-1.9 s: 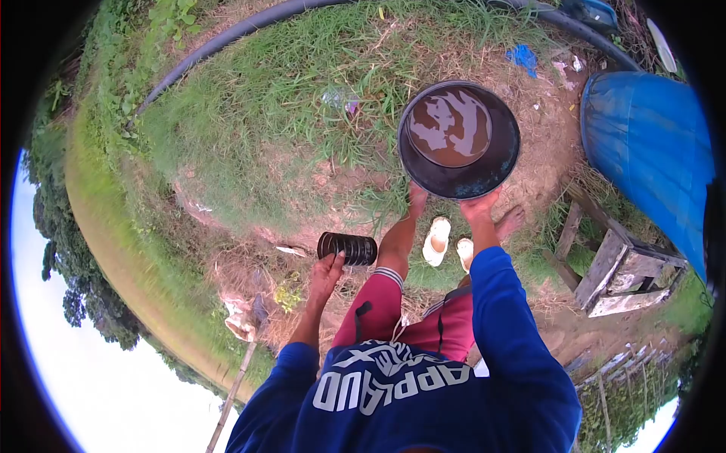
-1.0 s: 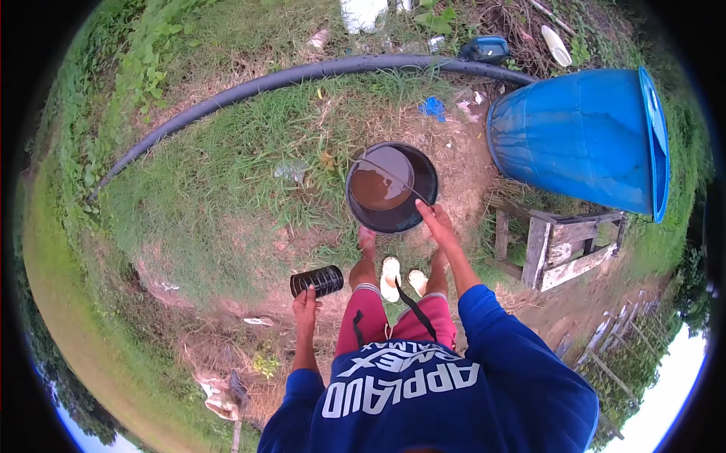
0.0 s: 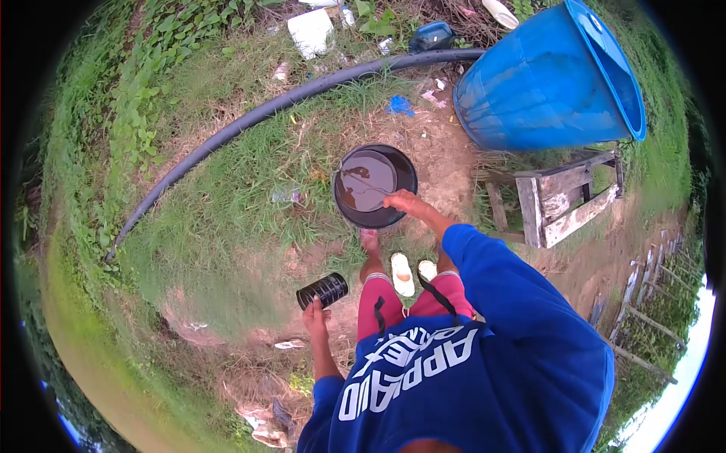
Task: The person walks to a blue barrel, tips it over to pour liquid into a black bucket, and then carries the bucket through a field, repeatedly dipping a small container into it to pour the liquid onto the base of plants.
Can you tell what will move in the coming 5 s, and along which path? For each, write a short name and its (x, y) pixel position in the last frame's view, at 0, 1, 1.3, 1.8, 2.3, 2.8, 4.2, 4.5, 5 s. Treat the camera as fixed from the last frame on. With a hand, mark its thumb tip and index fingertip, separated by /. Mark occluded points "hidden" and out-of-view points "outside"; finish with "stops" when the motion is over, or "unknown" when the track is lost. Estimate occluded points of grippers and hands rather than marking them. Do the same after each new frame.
black bucket: (374, 187) (515, 296) (511, 326) (494, 355) (512, 356) (569, 322) (637, 255) (643, 248) (655, 242)
small black ribbed can: (322, 292) (417, 175) (509, 177) (591, 247) (601, 271) (625, 254) (655, 186) (656, 187) (665, 191)
left hand: (314, 299)/(323, 305) (415, 163)/(404, 171) (517, 168)/(502, 169) (596, 245)/(590, 235) (605, 267)/(601, 262) (627, 251)/(625, 246) (657, 184)/(655, 183) (657, 187)/(656, 185) (666, 189)/(665, 187)
right hand: (385, 202)/(388, 207) (517, 311)/(514, 322) (511, 340)/(507, 347) (486, 381)/(483, 383) (502, 379)/(501, 375) (566, 342)/(562, 342) (637, 268)/(638, 267) (644, 260)/(645, 259) (656, 252)/(656, 251)

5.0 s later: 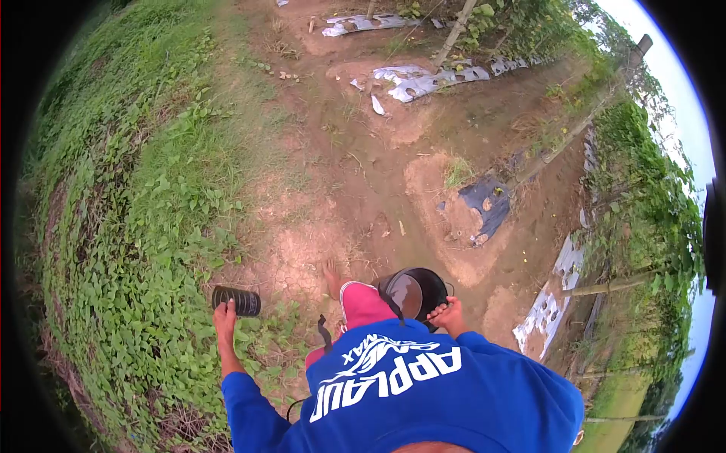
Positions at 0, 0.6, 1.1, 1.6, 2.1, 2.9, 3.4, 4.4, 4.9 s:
black bucket: (415, 296) (347, 181) (320, 108) (311, 69) (324, 46) (365, 16) outside outside outside
small black ribbed can: (236, 301) (190, 226) (195, 99) (207, 55) (251, 16) (366, 4) (378, 11) (396, 22) (404, 16)
left hand: (230, 302)/(230, 316) (182, 216)/(184, 228) (193, 96)/(188, 104) (206, 52)/(202, 57) (250, 14)/(246, 17) (364, 3)/(360, 3) (380, 10)/(376, 12) (399, 21)/(396, 24) (404, 16)/(401, 16)
right hand: (448, 298)/(448, 309) (374, 181)/(375, 189) (343, 107)/(340, 110) (334, 65)/(330, 66) (338, 44)/(336, 43) (368, 15)/(368, 15) outside outside outside

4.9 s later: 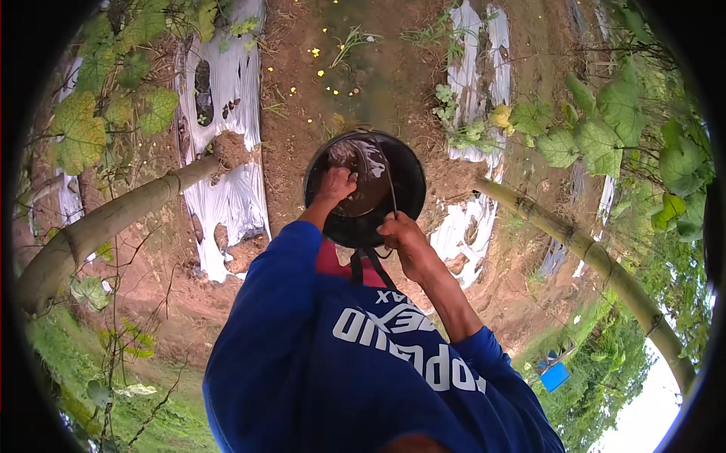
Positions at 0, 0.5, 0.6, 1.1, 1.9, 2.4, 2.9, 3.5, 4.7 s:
black bucket: (364, 188) (337, 158) (338, 156) (365, 161) (413, 184) (446, 191) (453, 167) (440, 37) outside
small black ribbed can: (344, 161) (291, 104) (274, 82) (238, 45) (401, 65) (476, 104) (500, 81) outside hidden
left hand: (356, 176)/(346, 178) (299, 121)/(285, 125) (281, 90)/(266, 98) (254, 21)/(238, 30) (406, 70)/(384, 61) (498, 113)/(489, 98) (498, 92)/(486, 80) outside unknown
right hand: (382, 229)/(390, 226) (347, 172)/(355, 176) (349, 171)/(357, 176) (372, 177)/(376, 184) (408, 195)/(408, 200) (436, 194)/(436, 201) (457, 172)/(452, 175) (484, 50)/(485, 54) unknown

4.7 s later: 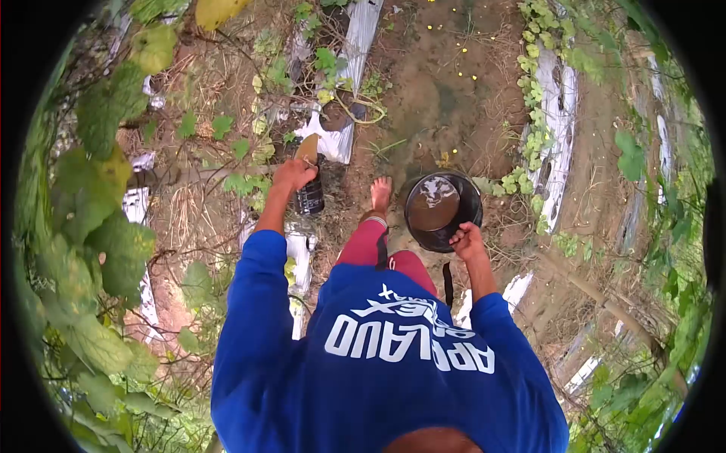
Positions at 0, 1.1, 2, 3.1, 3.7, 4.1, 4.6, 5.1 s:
black bucket: (442, 212) (455, 170) (434, 177) (424, 144) (443, 111) (479, 85) (520, 36) (527, 26)
small black ribbed can: (307, 189) (451, 171) (420, 177) (418, 150) (421, 72) outside outside outside
left hand: (314, 170)/(305, 168) (449, 172)/(440, 174) (425, 170)/(416, 172) (424, 158)/(416, 161) (427, 85)/(419, 85) (433, 3)/(421, 4) outside outside
right hand: (464, 223)/(465, 228) (477, 195)/(467, 205) (470, 190)/(458, 189) (447, 163)/(447, 166) (464, 133)/(465, 135) (499, 104)/(500, 107) (538, 54)/(539, 58) (535, 39)/(536, 43)

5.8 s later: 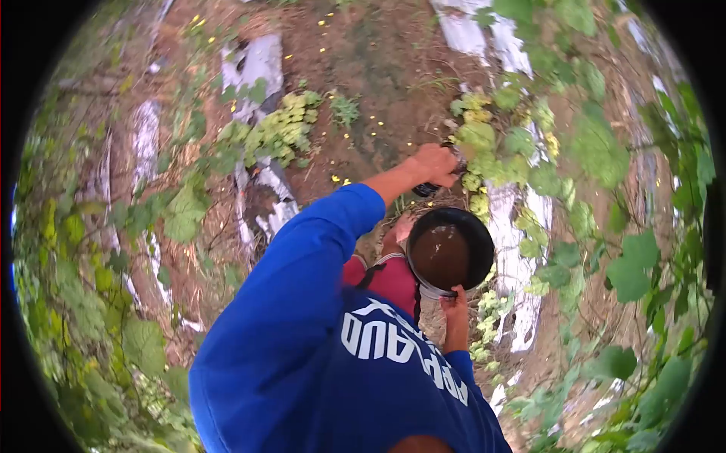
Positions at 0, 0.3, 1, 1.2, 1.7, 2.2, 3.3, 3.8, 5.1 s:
black bucket: (449, 251) (441, 238) (414, 166) (408, 134) (403, 78) (403, 28) outside outside outside
small black ribbed can: (439, 172) (383, 155) (245, 179) (246, 180) (242, 165) (240, 71) outside outside outside
left hand: (452, 180)/(442, 170) (388, 180)/(377, 177) (251, 176)/(249, 182) (248, 165)/(246, 172) (244, 153)/(242, 161) (241, 66)/(235, 81) outside outside outside
right hand: (453, 287)/(454, 285) (454, 270)/(454, 272) (446, 194)/(446, 192) (437, 160)/(441, 159) (429, 88)/(430, 97) (423, 38)/(427, 45) outside outside outside

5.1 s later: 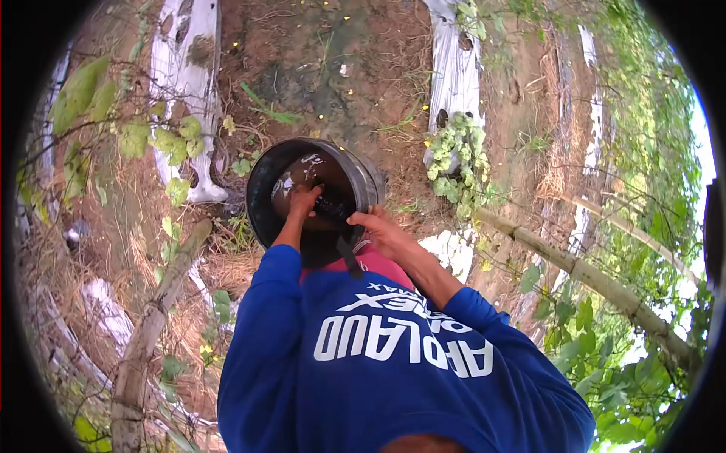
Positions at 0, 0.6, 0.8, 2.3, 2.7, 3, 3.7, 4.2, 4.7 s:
black bucket: (314, 202) (388, 196) (413, 198) (445, 216) (464, 133) (450, 54) outside outside outside
small black ribbed can: (330, 205) (353, 178) (398, 182) (506, 118) outside outside hidden hidden hidden
left hand: (324, 187)/(314, 189) (366, 197)/(354, 195) (398, 202)/(392, 197) (501, 132)/(490, 122) (412, 3)/(398, 2) outside unknown
right hand: (355, 215)/(359, 212) (417, 219)/(410, 216) (428, 223)/(422, 221) (445, 246)/(440, 245) (471, 162)/(473, 166) (472, 78)/(462, 84) outside outside outside

